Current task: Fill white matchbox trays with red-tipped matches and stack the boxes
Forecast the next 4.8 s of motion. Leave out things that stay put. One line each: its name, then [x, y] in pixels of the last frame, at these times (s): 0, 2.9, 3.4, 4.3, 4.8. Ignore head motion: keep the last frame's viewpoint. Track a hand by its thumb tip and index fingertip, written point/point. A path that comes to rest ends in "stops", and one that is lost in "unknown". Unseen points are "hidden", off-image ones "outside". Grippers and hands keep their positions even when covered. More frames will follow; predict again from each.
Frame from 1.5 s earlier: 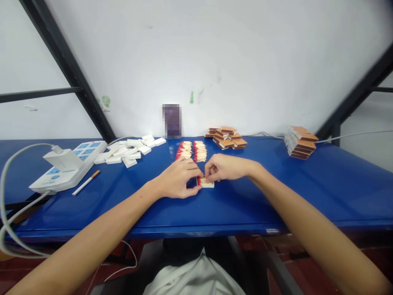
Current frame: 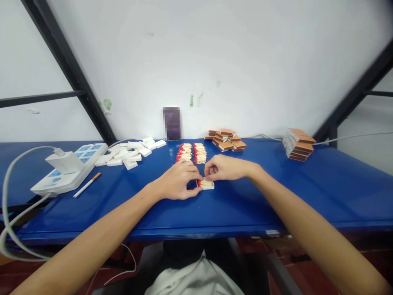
right hand: [207, 181]/[209, 182] [215, 191]/[201, 173] [210, 191]/[208, 181] [211, 191]/[211, 180] [210, 193]/[203, 173]

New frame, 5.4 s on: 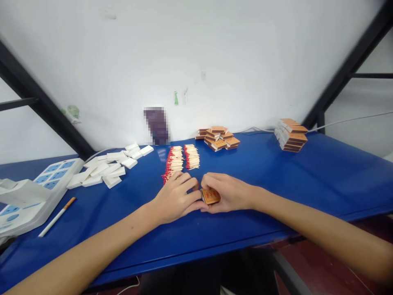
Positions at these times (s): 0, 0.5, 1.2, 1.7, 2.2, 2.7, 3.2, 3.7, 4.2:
white matchbox tray filled with matches: [203, 196] [216, 165] hidden hidden hidden hidden hidden hidden hidden
orange matchbox sleeve: [211, 196] [227, 164] [305, 127] [300, 130] [308, 129] [299, 130] [293, 127] [300, 133] [300, 133]
empty white matchbox tray: [146, 151] [146, 151] [146, 151] [146, 151] [146, 151] [146, 151] [146, 151] [151, 159] [155, 155]
left hand: [209, 207]/[196, 198] [176, 183]/[170, 194] [138, 147]/[133, 154] [144, 155]/[144, 151] [146, 155]/[148, 152] [148, 160]/[148, 152] [149, 161]/[149, 154] [154, 161]/[154, 153] [154, 158]/[162, 147]
right hand: [205, 209]/[208, 195] [213, 173]/[215, 163] [291, 132]/[297, 127] [287, 133]/[294, 132] [297, 128]/[301, 127] [287, 133]/[293, 129] [280, 129]/[283, 124] [237, 119]/[239, 120] [219, 151]/[211, 146]

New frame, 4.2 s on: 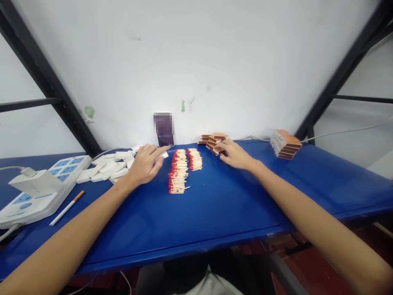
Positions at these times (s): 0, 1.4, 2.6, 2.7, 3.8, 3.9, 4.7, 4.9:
empty white matchbox tray: [163, 155] [198, 214] stops
orange matchbox sleeve: [219, 148] [211, 165] [214, 167] stops
left hand: [163, 158]/[169, 149] [169, 176]/[167, 184] [168, 181]/[175, 178] [168, 181]/[175, 179] [168, 183]/[171, 183] [168, 183]/[171, 183] [173, 194]/[172, 197] [175, 197]/[175, 196]
right hand: [221, 155]/[213, 150] [206, 172]/[206, 170] [192, 190]/[192, 193] [192, 190]/[192, 193] [187, 197]/[191, 197] [186, 198]/[191, 198] [191, 184]/[189, 181] [191, 185]/[191, 184]

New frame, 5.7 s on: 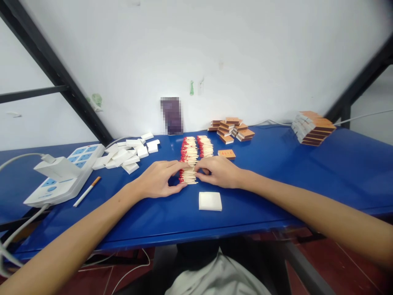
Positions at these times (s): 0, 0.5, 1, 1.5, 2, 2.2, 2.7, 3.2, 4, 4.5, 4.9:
left hand: [185, 183]/[190, 167] [185, 182]/[188, 173] [183, 180]/[184, 179] [183, 181]/[184, 182] [183, 179]/[187, 173] [183, 179]/[187, 174] [183, 180]/[186, 176] [184, 178]/[186, 176] [183, 177]/[185, 177] [183, 178]/[186, 178] [183, 180]/[185, 180]
right hand: [197, 174]/[197, 176] [198, 177]/[198, 178] [198, 179]/[198, 179] [199, 182]/[198, 182] [197, 175]/[196, 176] [198, 175]/[196, 177] [198, 179]/[194, 178] [198, 181]/[190, 176] [199, 183]/[190, 182] [200, 183]/[192, 183] [203, 195]/[218, 183]

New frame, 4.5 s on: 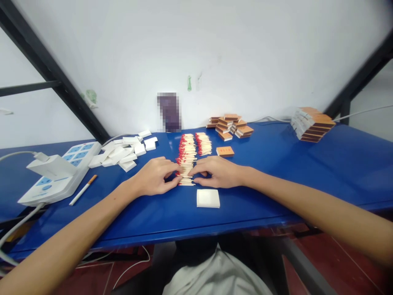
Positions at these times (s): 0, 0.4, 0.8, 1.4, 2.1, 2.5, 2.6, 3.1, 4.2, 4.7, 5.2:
left hand: [181, 176]/[184, 175] [180, 178]/[182, 178] [179, 173]/[181, 175] [175, 169]/[181, 166] [173, 175]/[161, 179] [175, 177]/[156, 181] [174, 177]/[155, 182] [177, 180]/[157, 182] [179, 180]/[159, 179] stops
right hand: [198, 181]/[190, 180] [200, 192]/[215, 180] [196, 197]/[210, 184] [196, 185]/[203, 183] [190, 184]/[202, 182] [189, 185]/[203, 181] [188, 183]/[203, 181] [188, 181]/[202, 179] [191, 182]/[205, 179] [190, 179]/[204, 179] [190, 179]/[205, 178]

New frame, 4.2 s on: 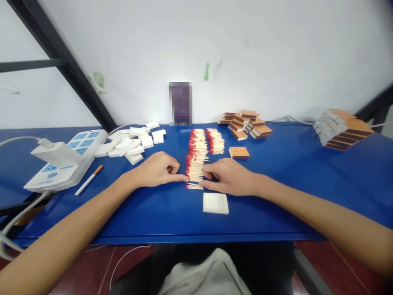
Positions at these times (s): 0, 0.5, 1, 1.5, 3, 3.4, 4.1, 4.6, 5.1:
right hand: [202, 183]/[217, 181] [201, 180]/[217, 181] [200, 179]/[217, 180] [202, 181]/[217, 181] [208, 184]/[204, 187] [207, 184]/[203, 187] [207, 185]/[201, 188] [205, 183]/[196, 185] [204, 184]/[197, 188]

